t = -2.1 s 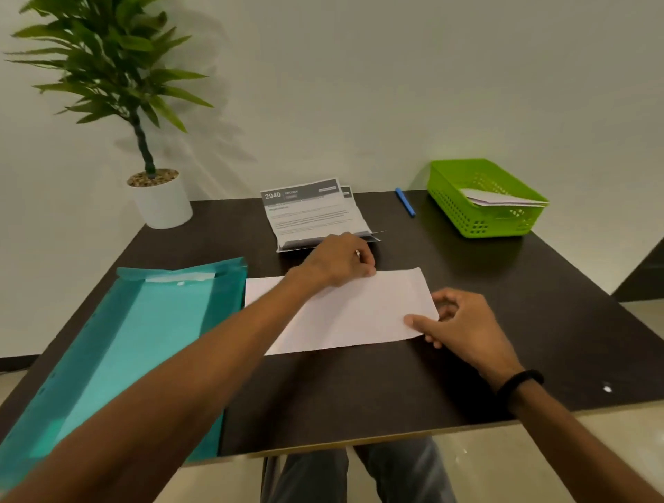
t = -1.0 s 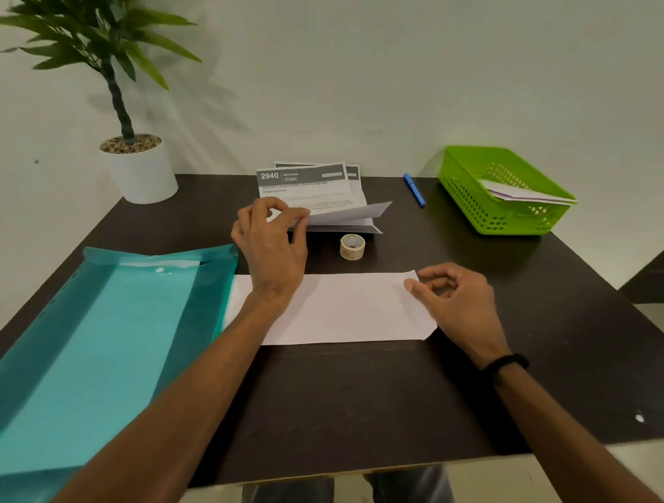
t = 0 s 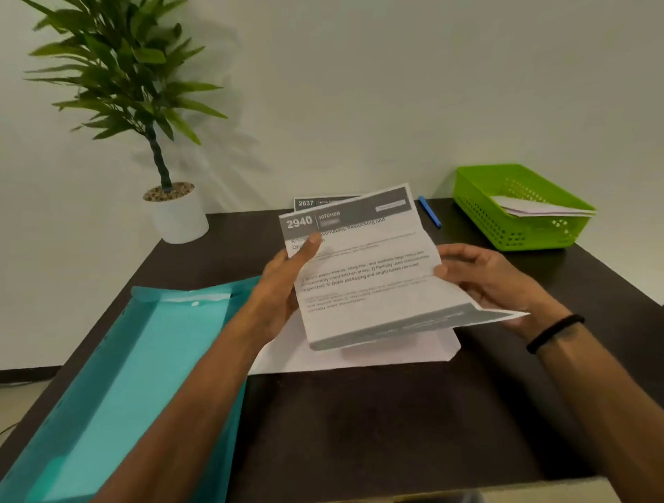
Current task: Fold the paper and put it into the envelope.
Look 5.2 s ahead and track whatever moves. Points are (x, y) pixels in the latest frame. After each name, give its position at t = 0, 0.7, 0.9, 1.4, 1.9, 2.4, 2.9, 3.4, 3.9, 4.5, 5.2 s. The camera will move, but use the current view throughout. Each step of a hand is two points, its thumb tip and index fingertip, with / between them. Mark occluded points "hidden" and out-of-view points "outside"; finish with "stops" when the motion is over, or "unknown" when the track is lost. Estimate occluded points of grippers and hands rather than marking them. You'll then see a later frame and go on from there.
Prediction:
printed paper sheet numbered 2940: (371, 275) (380, 313) (384, 305) (383, 298) (376, 304) (358, 319) (364, 332) (378, 320) (373, 310) (369, 304) (374, 263)
left hand: (325, 242)/(324, 247) (335, 265)/(324, 254) (329, 264)/(330, 251) (335, 264)/(336, 256) (331, 256)/(334, 248) (335, 249)/(328, 257) (364, 272)/(360, 274) (341, 263)/(337, 272) (318, 247)/(315, 254) (306, 244)/(310, 254) (319, 251)/(324, 237)
right hand: (440, 274)/(431, 255) (411, 255)/(408, 244) (413, 254)/(412, 242) (426, 248)/(416, 243) (406, 257)/(407, 238) (391, 258)/(383, 254) (371, 271)/(368, 269) (386, 256)/(386, 256) (401, 247)/(399, 247) (414, 235)/(412, 236) (407, 249)/(403, 237)

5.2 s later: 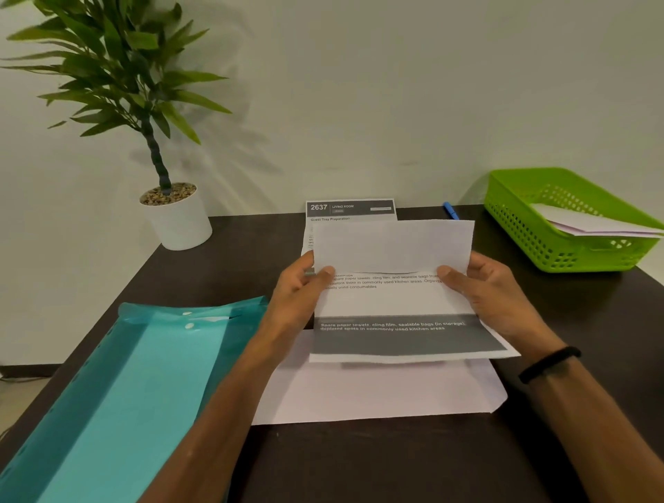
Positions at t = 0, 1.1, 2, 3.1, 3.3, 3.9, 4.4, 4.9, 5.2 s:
printed paper sheet numbered 2940: (398, 290) (388, 311) (379, 338) (399, 309) (402, 299) (382, 292) (382, 282) (385, 275) (380, 279)
left hand: (332, 270)/(339, 254) (331, 272)/(324, 257) (374, 287)/(367, 287) (324, 263)/(319, 266) (328, 258)/(329, 260) (308, 246)/(311, 248) (285, 239)/(328, 267) (339, 267)/(323, 246) (342, 263)/(328, 250)
right hand: (438, 271)/(432, 256) (427, 282)/(426, 262) (395, 286)/(390, 283) (453, 252)/(453, 251) (463, 249)/(463, 247) (425, 287)/(421, 263) (432, 281)/(428, 266) (461, 261)/(443, 246) (428, 273)/(430, 259)

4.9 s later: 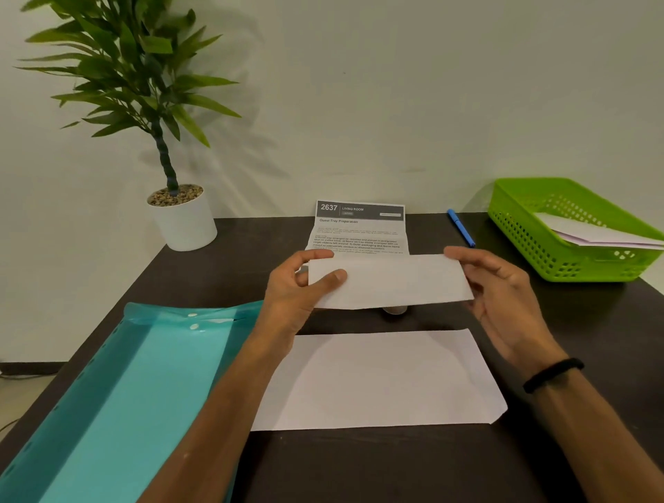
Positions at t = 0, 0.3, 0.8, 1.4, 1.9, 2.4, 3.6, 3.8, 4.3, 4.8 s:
printed paper sheet numbered 2940: (390, 281) (386, 285) (383, 293) (385, 290) (388, 272) (411, 263) (579, 377) (598, 386) (590, 406) (585, 406)
left hand: (344, 272)/(329, 250) (348, 268)/(334, 255) (374, 284)/(364, 268) (353, 275)/(355, 268) (326, 251)/(322, 246) (338, 255)/(328, 254) (463, 421)/(434, 318) (471, 417)/(438, 326) (476, 419)/(441, 312) (476, 420)/(442, 316)
right hand: (466, 269)/(448, 253) (433, 280)/(435, 265) (412, 290)/(413, 277) (422, 281)/(424, 275) (455, 253)/(460, 261) (484, 241)/(483, 253) outside/(658, 395) outside outside (663, 438)/(643, 399)

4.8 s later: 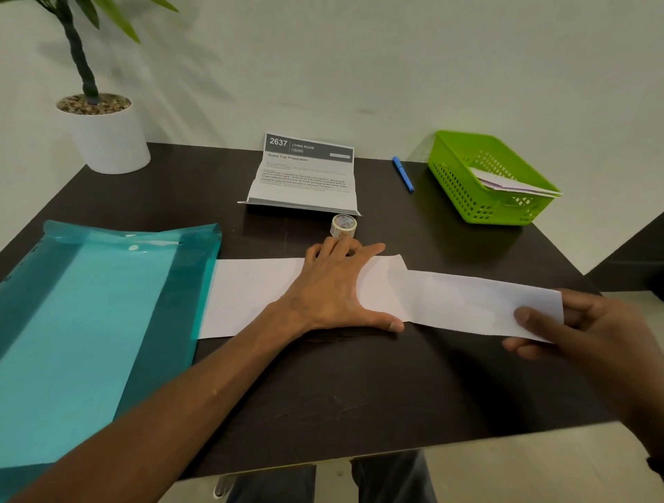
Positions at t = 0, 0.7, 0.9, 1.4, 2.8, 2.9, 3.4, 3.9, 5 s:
printed paper sheet numbered 2940: (479, 305) (468, 279) (463, 283) (446, 267) hidden hidden hidden hidden hidden
long white envelope: (311, 296) (306, 295) (305, 296) (310, 295) (323, 272) (325, 271) (390, 246) (475, 239) (385, 373)
left hand: (400, 321)/(381, 243) (402, 317)/(383, 235) (404, 318)/(383, 233) (406, 326)/(389, 236) (420, 309)/(409, 216) (420, 310)/(409, 215) (501, 301)/(501, 179) (585, 316)/(647, 175) (350, 259)/(346, 250)
right hand: (525, 320)/(517, 297) (505, 272)/(505, 269) (499, 282)/(495, 273) (478, 266)/(472, 257) (424, 271)/(427, 255) (435, 270)/(446, 244) (525, 252)/(526, 231) (612, 294)/(567, 269) (386, 269)/(394, 248)

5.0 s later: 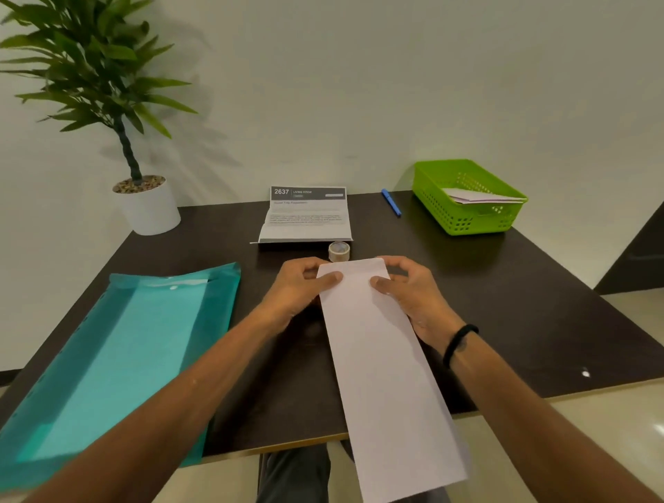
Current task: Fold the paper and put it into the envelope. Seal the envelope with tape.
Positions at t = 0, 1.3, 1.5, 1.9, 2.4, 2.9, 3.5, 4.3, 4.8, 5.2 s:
long white envelope: (382, 368) (349, 351) (351, 345) (362, 344) (355, 357) (365, 355) (341, 325) (355, 275) (330, 301) (327, 306)
left hand: (340, 274)/(338, 268) (324, 268)/(319, 253) (318, 267)/(315, 247) (310, 264)/(314, 244) (336, 273)/(336, 267) (327, 269)/(331, 271) (282, 255)/(283, 244) (219, 232)/(256, 239) (327, 281)/(328, 271) (318, 276)/(310, 275)
right hand: (371, 279)/(377, 261) (350, 270)/(363, 253) (356, 268)/(365, 251) (370, 259)/(371, 246) (341, 269)/(357, 267) (352, 267)/(358, 265) (350, 275)/(357, 262) (378, 281)/(366, 279) (332, 291)/(340, 283) (336, 261)/(339, 249)

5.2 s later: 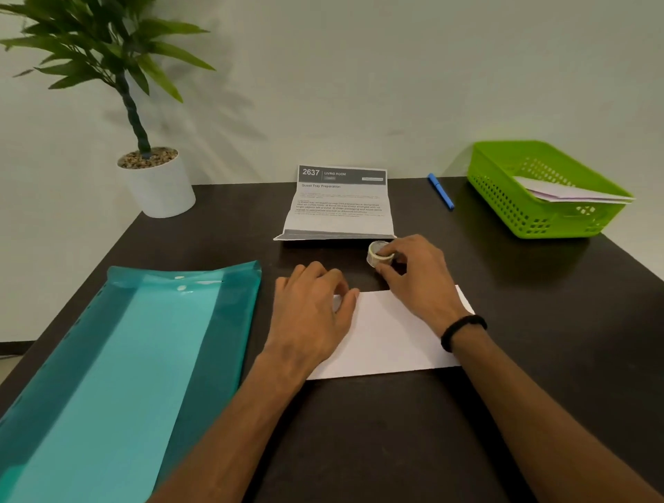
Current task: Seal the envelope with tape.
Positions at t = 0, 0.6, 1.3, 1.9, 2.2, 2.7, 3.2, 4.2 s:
left hand: (357, 287)/(346, 282) (362, 253)/(354, 237) (364, 261)/(360, 246) (362, 270)/(357, 264) (361, 268)/(354, 265) (356, 258)/(354, 254) (361, 264)/(355, 254) (346, 248)/(340, 248)
right hand: (378, 266)/(382, 250) (373, 261)/(372, 255) (387, 243)/(380, 246) (382, 247)/(375, 255) (381, 250)/(370, 256) (386, 248)/(373, 249) (385, 249)/(374, 255) (373, 262)/(372, 263)

